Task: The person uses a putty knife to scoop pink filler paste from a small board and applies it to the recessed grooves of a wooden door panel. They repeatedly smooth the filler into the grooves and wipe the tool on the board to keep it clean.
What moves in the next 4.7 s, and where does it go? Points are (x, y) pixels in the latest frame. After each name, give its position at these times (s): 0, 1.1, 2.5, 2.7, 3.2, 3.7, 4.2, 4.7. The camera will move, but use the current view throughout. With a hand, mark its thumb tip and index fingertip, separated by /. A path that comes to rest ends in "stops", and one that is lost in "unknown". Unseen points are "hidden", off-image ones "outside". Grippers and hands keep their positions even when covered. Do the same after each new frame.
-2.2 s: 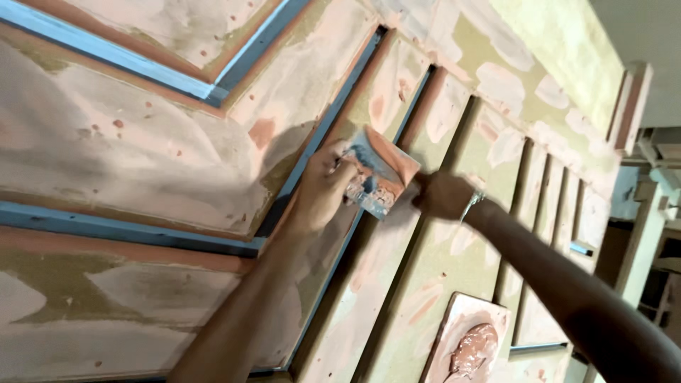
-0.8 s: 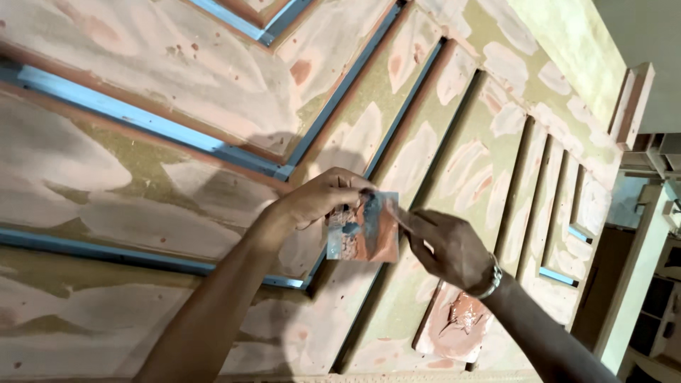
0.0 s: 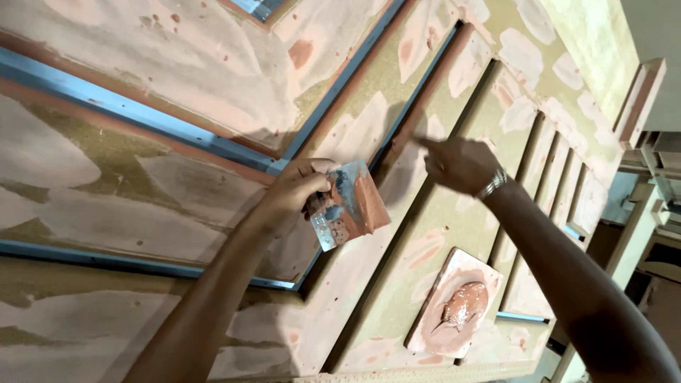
flat metal putty scraper: (348, 204) (288, 232) (281, 247) (270, 250) (257, 254) (262, 265) (250, 269) (254, 271)
left hand: (325, 185)/(346, 183) (260, 213)/(271, 221) (253, 227)/(275, 217) (243, 231)/(266, 225) (224, 237)/(249, 225) (230, 249)/(253, 239) (218, 253)/(240, 240) (220, 255)/(241, 247)
right hand: (428, 160)/(413, 132) (402, 206)/(388, 172) (375, 247)/(354, 210) (378, 250)/(360, 229) (329, 315)/(316, 270) (351, 283)/(340, 249) (324, 327)/(310, 280) (321, 318)/(311, 272)

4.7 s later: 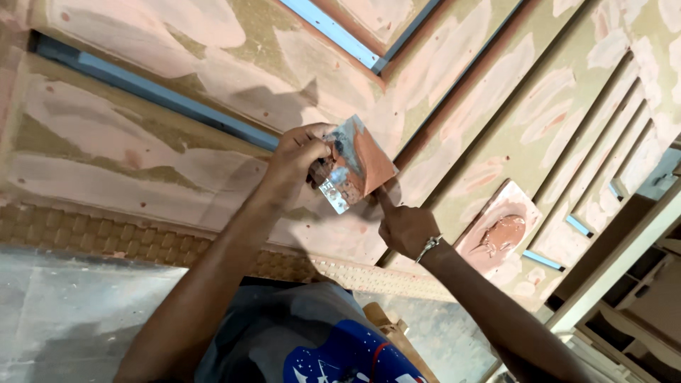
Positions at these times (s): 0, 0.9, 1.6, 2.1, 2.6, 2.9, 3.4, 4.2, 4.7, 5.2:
flat metal putty scraper: (353, 164) (359, 159) (361, 160) (359, 160) (362, 167) (352, 191) (362, 296) (260, 210) (258, 179) (262, 167)
left hand: (326, 146)/(343, 142) (334, 142)/(353, 137) (334, 141)/(344, 147) (331, 145)/(351, 138) (338, 150)/(355, 145) (335, 170)/(350, 168) (369, 271)/(378, 279) (248, 183)/(261, 191) (255, 145)/(262, 158) (260, 136)/(271, 148)
right hand: (385, 224)/(379, 184) (395, 208)/(381, 186) (396, 215)/(378, 196) (400, 220)/(382, 192) (395, 211)/(390, 183) (406, 244)/(394, 213) (419, 347)/(423, 320) (346, 201)/(374, 182) (349, 216)/(376, 194) (345, 208)/(366, 192)

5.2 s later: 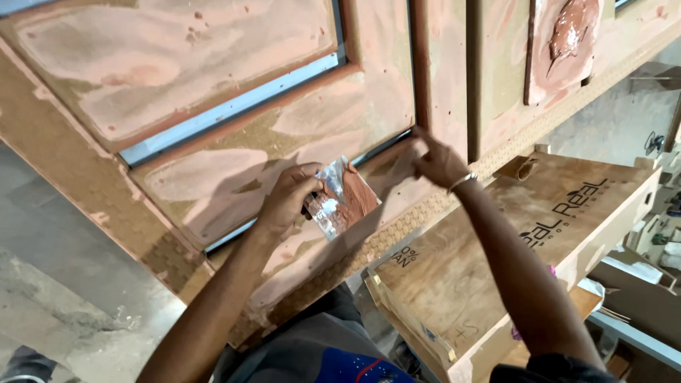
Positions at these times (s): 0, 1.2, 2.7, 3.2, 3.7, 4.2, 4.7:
flat metal putty scraper: (342, 198) (266, 207) (228, 232) (185, 228) (193, 232) (170, 229) (150, 231)
left hand: (322, 183)/(335, 182) (236, 196)/(254, 185) (214, 203)/(209, 205) (158, 201)/(166, 213) (163, 206)/(179, 202) (140, 206)/(157, 205) (124, 202)/(138, 215)
right hand: (411, 154)/(416, 125) (335, 212)/(342, 166) (340, 232)/(334, 194) (256, 273)/(270, 228) (268, 272)/(262, 239) (243, 280)/(255, 235) (250, 276)/(254, 232)

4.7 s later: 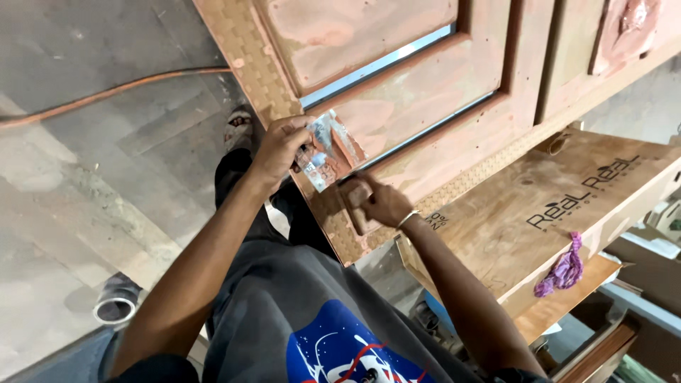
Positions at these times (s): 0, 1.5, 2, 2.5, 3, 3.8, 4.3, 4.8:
flat metal putty scraper: (328, 150) (309, 213) (328, 225) (391, 282) (421, 291) (535, 229) (625, 109) (626, 39)
left hand: (311, 128)/(321, 138) (300, 194)/(316, 193) (321, 203)/(334, 198) (396, 262)/(407, 266) (418, 283)/(423, 279) (538, 216)/(549, 211) (577, 138)/(578, 134) (579, 90)/(579, 87)
right hand: (363, 199)/(363, 167) (367, 201)/(351, 175) (401, 213)/(397, 171) (433, 298)/(434, 277) (447, 360)/(444, 335) (534, 262)/(560, 237) (622, 122)/(617, 120) (613, 56)/(614, 46)

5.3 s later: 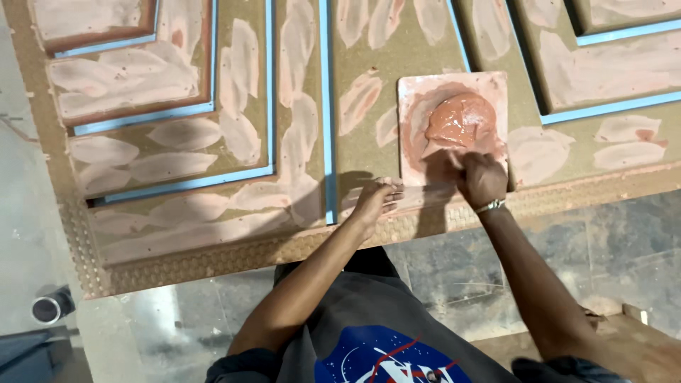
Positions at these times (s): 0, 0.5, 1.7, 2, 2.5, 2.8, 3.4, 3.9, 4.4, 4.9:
flat metal putty scraper: (447, 159) (435, 153) (261, 166) (201, 203) (130, 211) (144, 218) (148, 214) (144, 216) (144, 229) (153, 238)
left hand: (388, 186)/(397, 186) (380, 188)/(388, 186) (255, 187)/(256, 180) (179, 203)/(178, 187) (122, 219)/(124, 218) (132, 218)/(135, 211) (137, 215)/(141, 209) (134, 217)/(137, 210) (132, 228)/(139, 226) (145, 239)/(148, 237)
right hand: (450, 170)/(452, 162) (431, 167)/(424, 154) (288, 162)/(272, 146) (202, 178)/(166, 188) (130, 200)/(116, 217) (107, 175)/(94, 191) (105, 164)/(106, 185) (87, 168)/(90, 187) (102, 163)/(107, 179) (170, 153)/(168, 171)

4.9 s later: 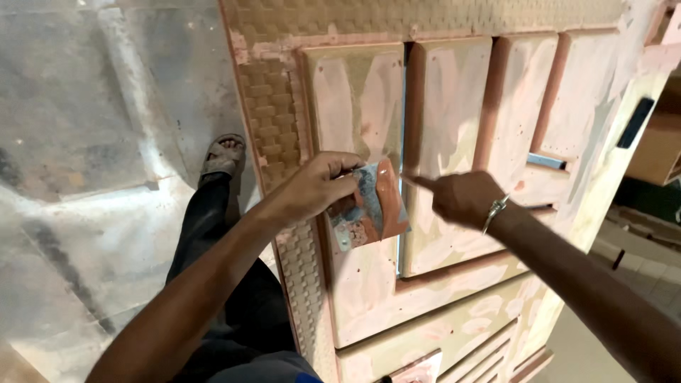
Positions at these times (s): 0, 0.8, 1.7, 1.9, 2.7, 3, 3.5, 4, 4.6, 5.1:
flat metal putty scraper: (367, 205) (377, 219) (394, 300) (388, 270) (378, 276) (367, 271) (361, 289) (366, 296) (391, 300) (373, 316)
left hand: (360, 181)/(366, 193) (377, 195)/(383, 201) (398, 282)/(413, 281) (379, 252)/(390, 252) (374, 252)/(380, 257) (362, 256)/(369, 260) (354, 272)/(364, 272) (359, 279)/(368, 280) (385, 284)/(392, 285) (365, 296)/(378, 294)
right hand: (438, 193)/(407, 166) (457, 153)/(424, 124) (440, 329)/(427, 302) (446, 335)/(426, 314) (434, 181)/(404, 154) (431, 254)/(402, 235) (447, 264)/(412, 236) (430, 276)/(402, 257) (438, 347)/(424, 328) (439, 256)/(409, 238)

